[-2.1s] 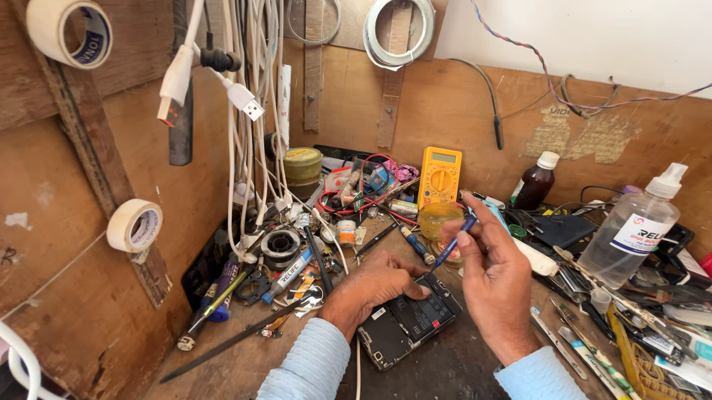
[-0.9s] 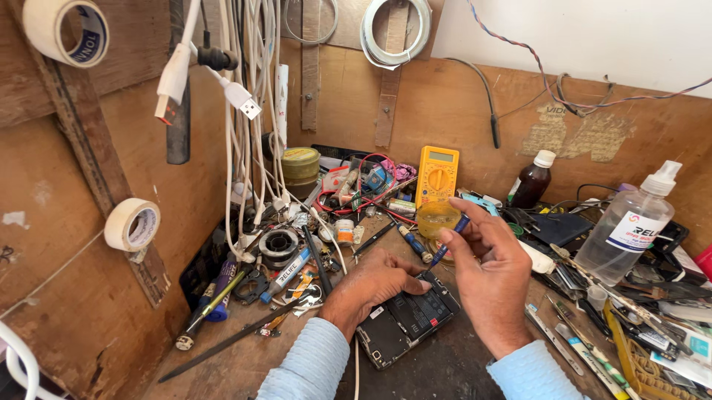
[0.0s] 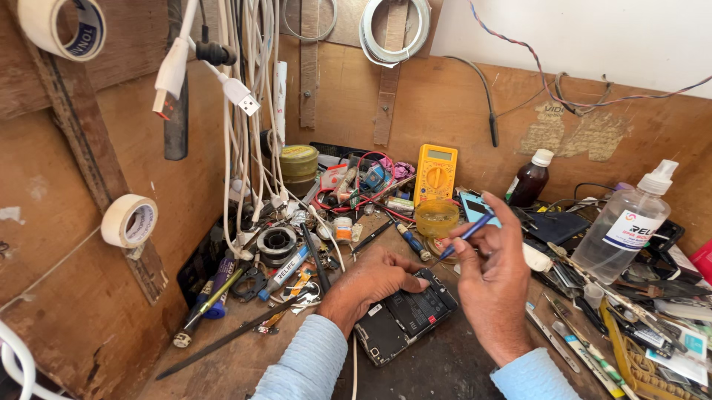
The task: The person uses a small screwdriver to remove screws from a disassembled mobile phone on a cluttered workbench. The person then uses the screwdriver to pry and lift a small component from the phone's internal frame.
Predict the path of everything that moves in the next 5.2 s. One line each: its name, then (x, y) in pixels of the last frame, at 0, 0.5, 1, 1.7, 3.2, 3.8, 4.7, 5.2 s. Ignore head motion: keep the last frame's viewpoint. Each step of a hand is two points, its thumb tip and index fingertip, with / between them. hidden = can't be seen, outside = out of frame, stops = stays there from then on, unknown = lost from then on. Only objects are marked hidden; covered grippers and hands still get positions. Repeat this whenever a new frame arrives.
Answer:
small blue screwdriver: (464, 237) (462, 237) (453, 237) (454, 245) (449, 235) stops
right hand: (457, 242)/(485, 194) (454, 243)/(485, 198) (434, 244)/(466, 201) (441, 255)/(468, 208) (438, 233)/(455, 198) (443, 230)/(453, 195) (451, 222)/(456, 191) (446, 230)/(455, 192)

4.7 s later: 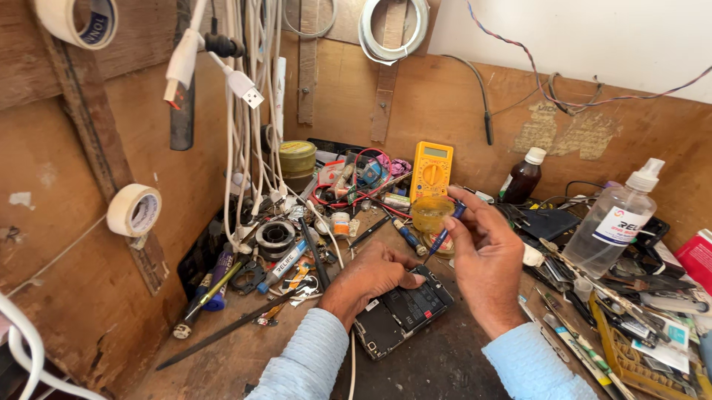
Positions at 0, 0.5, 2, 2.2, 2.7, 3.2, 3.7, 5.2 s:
small blue screwdriver: (445, 232) (443, 230) (503, 253) (499, 255) (497, 256) (498, 256) (474, 260) (431, 278)
disassembled black mobile phone: (400, 311) (398, 311) (378, 286) (417, 258) (403, 267) (390, 276) (384, 298) (393, 303)
small black phone component: (437, 286) (435, 286) (410, 260) (411, 259) (414, 254) (417, 250) (410, 264) (407, 259)
left hand: (420, 284)/(420, 270) (418, 285)/(420, 272) (395, 263)/(407, 235) (398, 266)/(425, 249) (407, 272)/(417, 271) (399, 257)/(411, 229) (394, 277)/(397, 264) (400, 266)/(408, 257)
right hand: (447, 218)/(451, 188) (442, 227)/(451, 189) (496, 256)/(542, 230) (496, 254)/(539, 231) (494, 255)/(537, 233) (492, 255)/(535, 231) (465, 260)/(492, 232) (420, 273)/(422, 266)

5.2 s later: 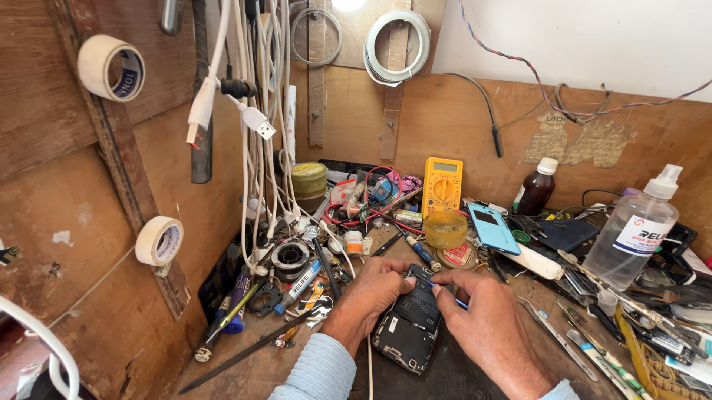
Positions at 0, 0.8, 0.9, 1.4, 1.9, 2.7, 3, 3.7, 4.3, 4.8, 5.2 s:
small blue screwdriver: (447, 294) (440, 285) (442, 285) (491, 262) (497, 278) (466, 287) (475, 285) (501, 286) stops
disassembled black mobile phone: (411, 320) (412, 320) (412, 320) (414, 317) (405, 316) (407, 301) (411, 300) (416, 285) (407, 301) (402, 305) (397, 308)
small black phone component: (423, 274) (445, 269) stops
left hand: (416, 282)/(423, 272) (414, 282)/(422, 272) (415, 282)/(424, 272) (413, 281)/(423, 266) (408, 279)/(419, 263) (411, 265)/(420, 250) (424, 268)/(424, 244) (421, 314)/(411, 225) (412, 334)/(406, 249) (409, 334)/(408, 254) (414, 282)/(414, 268)
right hand: (436, 289)/(438, 282) (439, 286)/(438, 280) (444, 284)/(442, 281) (495, 279)/(506, 263) (484, 280)/(492, 279) (443, 277)/(437, 286) (446, 280)/(446, 289) (487, 273)/(475, 288) stops

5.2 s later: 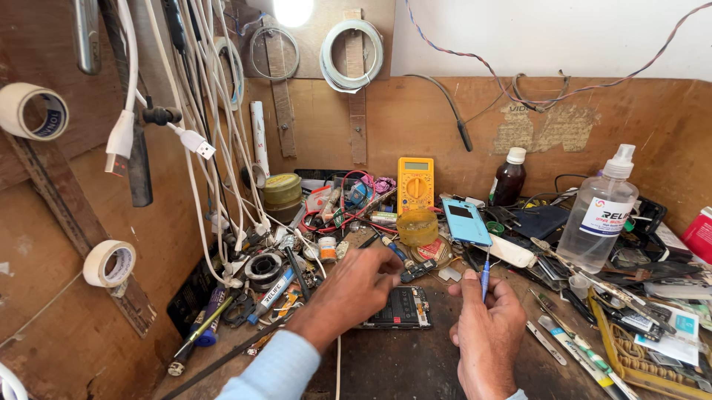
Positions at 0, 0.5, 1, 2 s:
small blue screwdriver: (485, 279) (485, 281) (481, 264) hidden
small black phone component: (418, 270) (418, 267) (418, 264) (463, 289)
left hand: (397, 283)/(397, 268) (409, 276)/(413, 270) (411, 269)/(412, 261) (443, 286)/(451, 253)
right hand: (471, 271)/(464, 283) (471, 273)/(464, 284) (475, 270)/(462, 280) (472, 291)/(470, 278)

